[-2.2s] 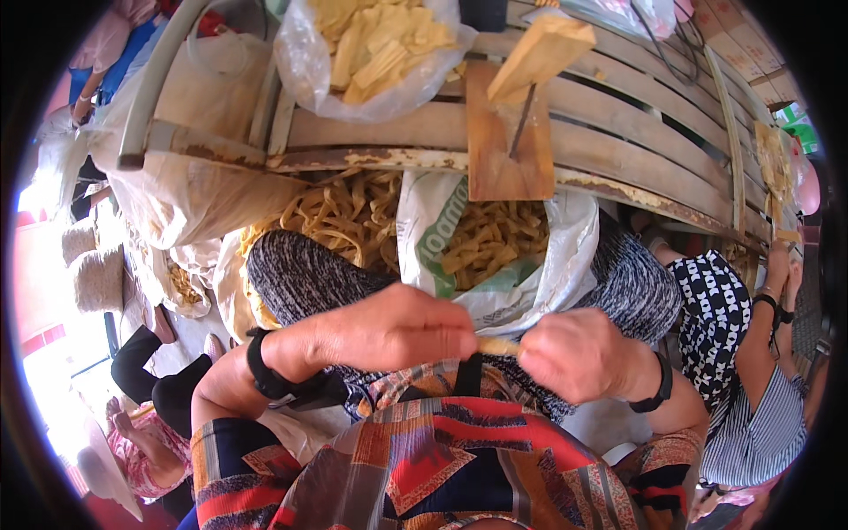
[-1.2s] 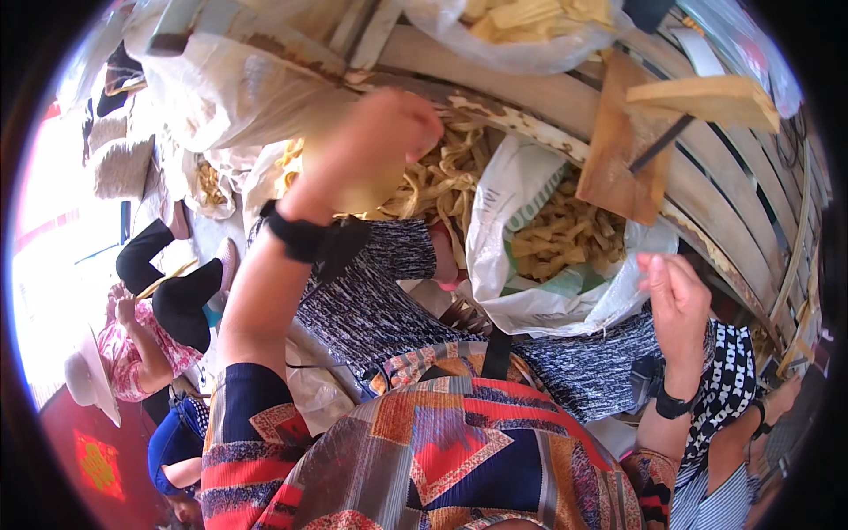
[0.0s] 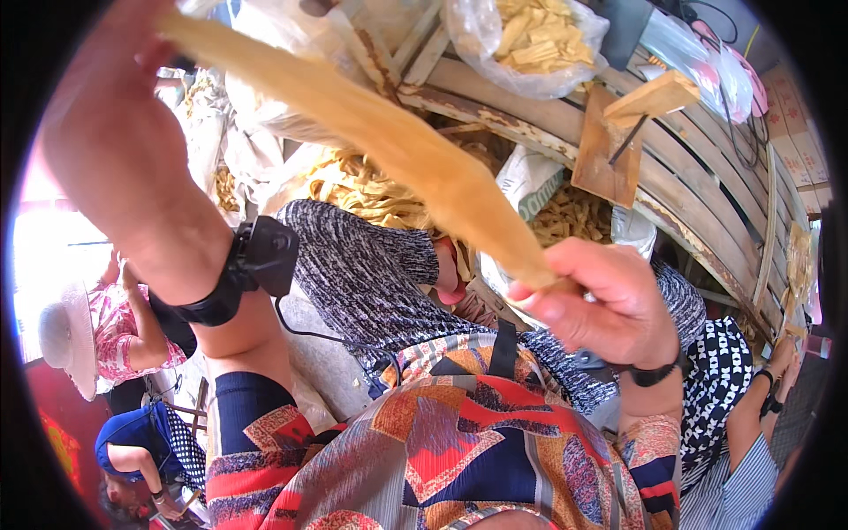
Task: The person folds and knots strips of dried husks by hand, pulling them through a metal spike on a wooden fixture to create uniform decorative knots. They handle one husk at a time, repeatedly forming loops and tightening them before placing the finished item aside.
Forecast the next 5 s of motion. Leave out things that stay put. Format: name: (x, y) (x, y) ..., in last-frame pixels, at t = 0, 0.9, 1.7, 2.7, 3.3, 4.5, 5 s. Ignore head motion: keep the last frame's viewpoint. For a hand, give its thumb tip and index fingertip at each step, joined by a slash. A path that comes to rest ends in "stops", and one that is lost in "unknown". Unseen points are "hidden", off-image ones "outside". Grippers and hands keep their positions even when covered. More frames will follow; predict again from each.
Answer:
long yellow husk strip: (391, 139) (579, 295) (573, 270) (592, 271) (592, 337) (598, 142) (644, 237)
right hand: (537, 302)/(529, 288) (622, 314)/(601, 297) (591, 287)/(618, 232) (615, 280)/(592, 297) (608, 291)/(563, 318) (644, 179)/(644, 189) (711, 235)/(682, 227)

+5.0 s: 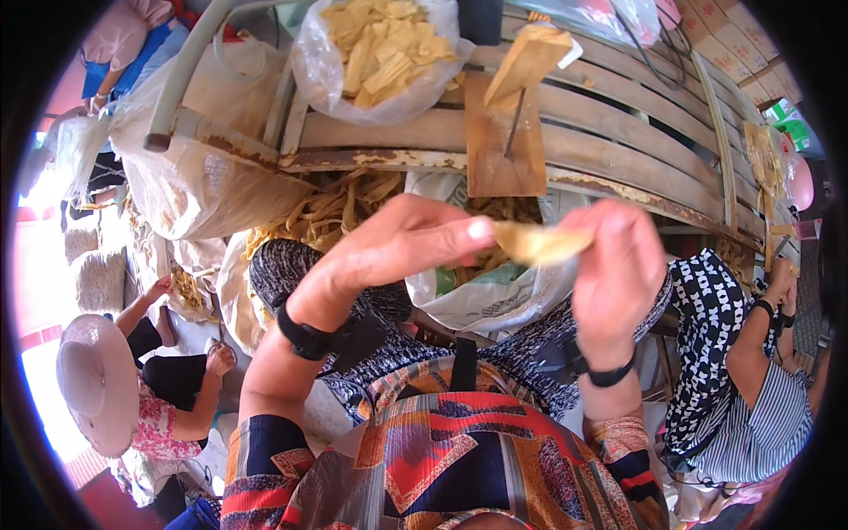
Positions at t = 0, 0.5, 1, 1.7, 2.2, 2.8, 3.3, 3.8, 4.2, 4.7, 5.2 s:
long yellow husk strip: (537, 244) (505, 285) (503, 291) (514, 284) (499, 193) (538, 193) (493, 266) (509, 260) (494, 285) (497, 270) (510, 289)
left hand: (486, 237)/(481, 239) (501, 274)/(507, 254) (485, 265)/(502, 252) (459, 286)/(458, 269) (464, 196)/(457, 187) (513, 215)/(517, 199) (470, 263)/(483, 255) (495, 266)/(504, 239) (485, 270)/(499, 287) (498, 293)/(490, 275) (467, 291)/(467, 270)
right hand: (620, 214)/(584, 214) (528, 251)/(525, 223) (526, 292)/(517, 221) (565, 259)/(518, 268) (529, 202)/(525, 220) (583, 164)/(562, 168) (540, 257)/(526, 259) (524, 268)/(534, 218) (527, 303)/(519, 231) (519, 289)/(517, 300) (555, 248)/(505, 284)

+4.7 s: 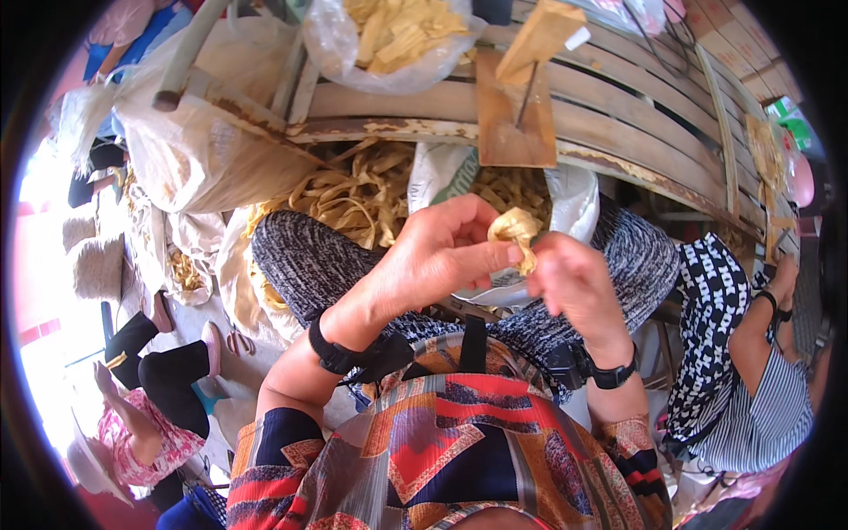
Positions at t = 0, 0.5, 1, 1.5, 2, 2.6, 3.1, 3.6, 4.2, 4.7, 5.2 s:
long yellow husk strip: (515, 232) (530, 250) (496, 238) (498, 113) (566, 178) (532, 233) (526, 231) (533, 240) (517, 168) (532, 124) (550, 252)
left hand: (517, 254)/(507, 239) (486, 251)/(487, 230) (451, 219)/(451, 209) (483, 107)/(471, 110) (490, 215)/(498, 209) (525, 228)/(527, 205) (519, 225)/(524, 232) (479, 229)/(476, 220) (480, 168)/(473, 162) (525, 138)/(508, 129) (505, 222)/(508, 212)
right hand: (538, 250)/(534, 265) (574, 209)/(523, 248) (545, 238)/(548, 275) (555, 125)/(563, 138) (644, 148)/(611, 157) (559, 204)/(550, 198) (557, 235)/(544, 181) (589, 242)/(567, 269) (550, 182)/(548, 200) (555, 125)/(551, 133) (597, 238)/(581, 241)

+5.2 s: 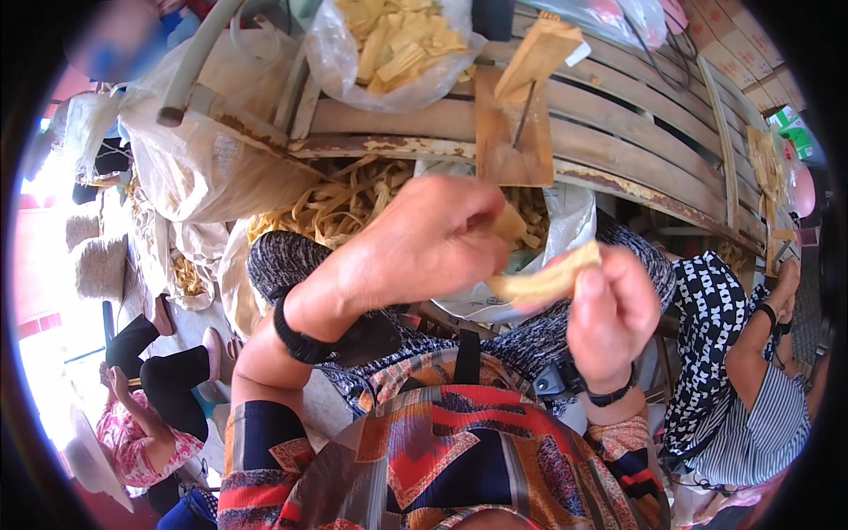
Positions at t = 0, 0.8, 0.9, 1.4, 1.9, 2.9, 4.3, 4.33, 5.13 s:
long yellow husk strip: (537, 280) (519, 252) (521, 267) (538, 269) (508, 264) (527, 138) (528, 246) (526, 240) (476, 219)
left hand: (493, 248)/(498, 238) (505, 230)/(513, 204) (504, 236)/(514, 222) (497, 260)/(501, 245) (474, 237)/(478, 226) (530, 145)/(523, 149) (510, 246)/(508, 273) (509, 241)/(509, 271) (478, 238)/(474, 251)
right hand: (581, 268)/(567, 270) (556, 250)/(542, 196) (550, 258)/(532, 200) (571, 263)/(553, 295) (532, 259)/(525, 288) (550, 159)/(531, 195) (592, 235)/(590, 282) (596, 232)/(593, 279) (595, 213)/(565, 217)

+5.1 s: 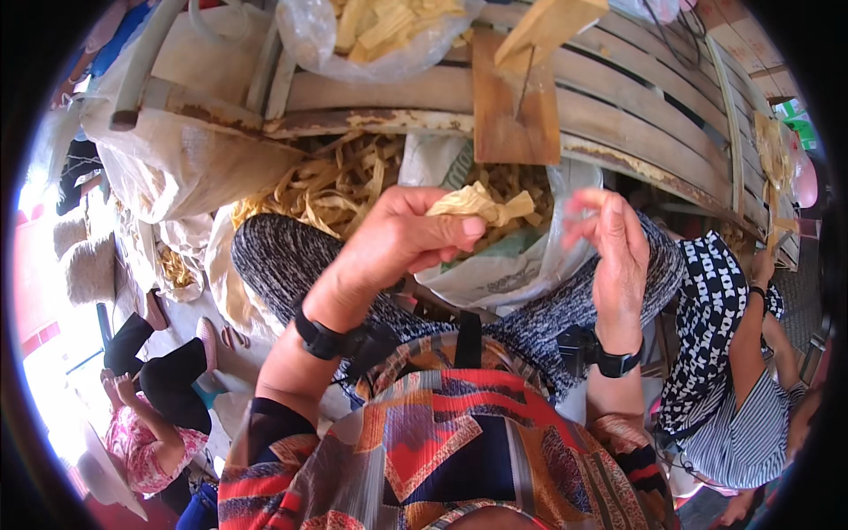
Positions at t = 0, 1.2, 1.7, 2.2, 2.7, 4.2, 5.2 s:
long yellow husk strip: (480, 205) (525, 335) (542, 244) (521, 283) (542, 246) (518, 279) (527, 270)
left hand: (483, 228)/(477, 241) (514, 280)/(527, 271) (539, 250)/(547, 221) (536, 259)/(542, 267) (477, 253)/(474, 243) (494, 241)/(508, 218) (526, 273)/(544, 279)
right hand: (611, 202)/(576, 202) (594, 325)/(566, 309) (561, 269)/(579, 212) (565, 267)/(568, 199) (615, 242)/(567, 260) (581, 269)/(551, 258) (566, 266)/(583, 196)

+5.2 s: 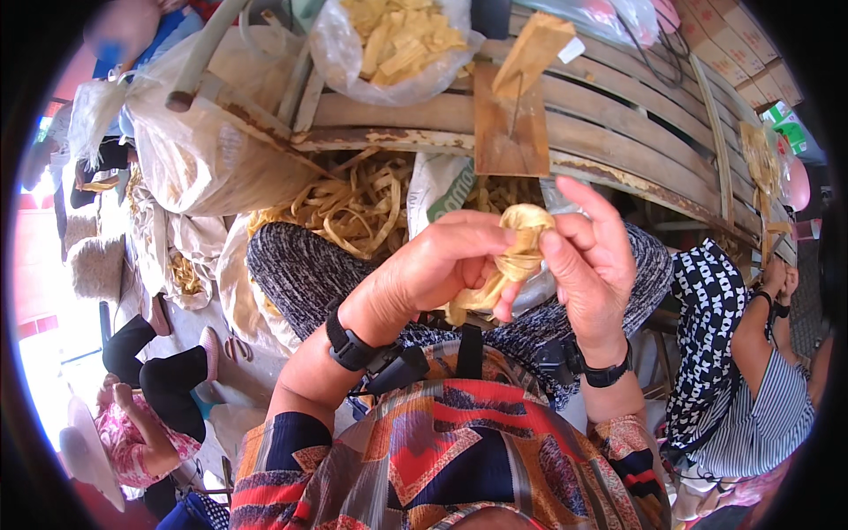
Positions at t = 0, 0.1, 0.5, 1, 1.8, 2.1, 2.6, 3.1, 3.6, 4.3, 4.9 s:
long yellow husk strip: (519, 245) (517, 240) (518, 237) (504, 227) (544, 162) (488, 263) (506, 237) (513, 253) (512, 235) (515, 158) (533, 145)
left hand: (518, 244)/(536, 256) (523, 233)/(531, 247) (475, 240)/(472, 228) (477, 221)/(473, 206) (500, 200)/(507, 191) (484, 228)/(487, 224) (505, 230)/(509, 208) (509, 251)/(526, 255) (467, 235)/(463, 229) (485, 155)/(474, 149) (517, 144)/(510, 159)
right hand: (553, 239)/(564, 181) (569, 236)/(570, 219) (582, 243)/(550, 260) (541, 230)/(539, 265) (592, 141)/(568, 149) (537, 253)/(521, 247) (532, 237)/(538, 199) (544, 239)/(546, 188) (573, 242)/(545, 268) (540, 161)/(540, 181) (550, 144)/(541, 146)

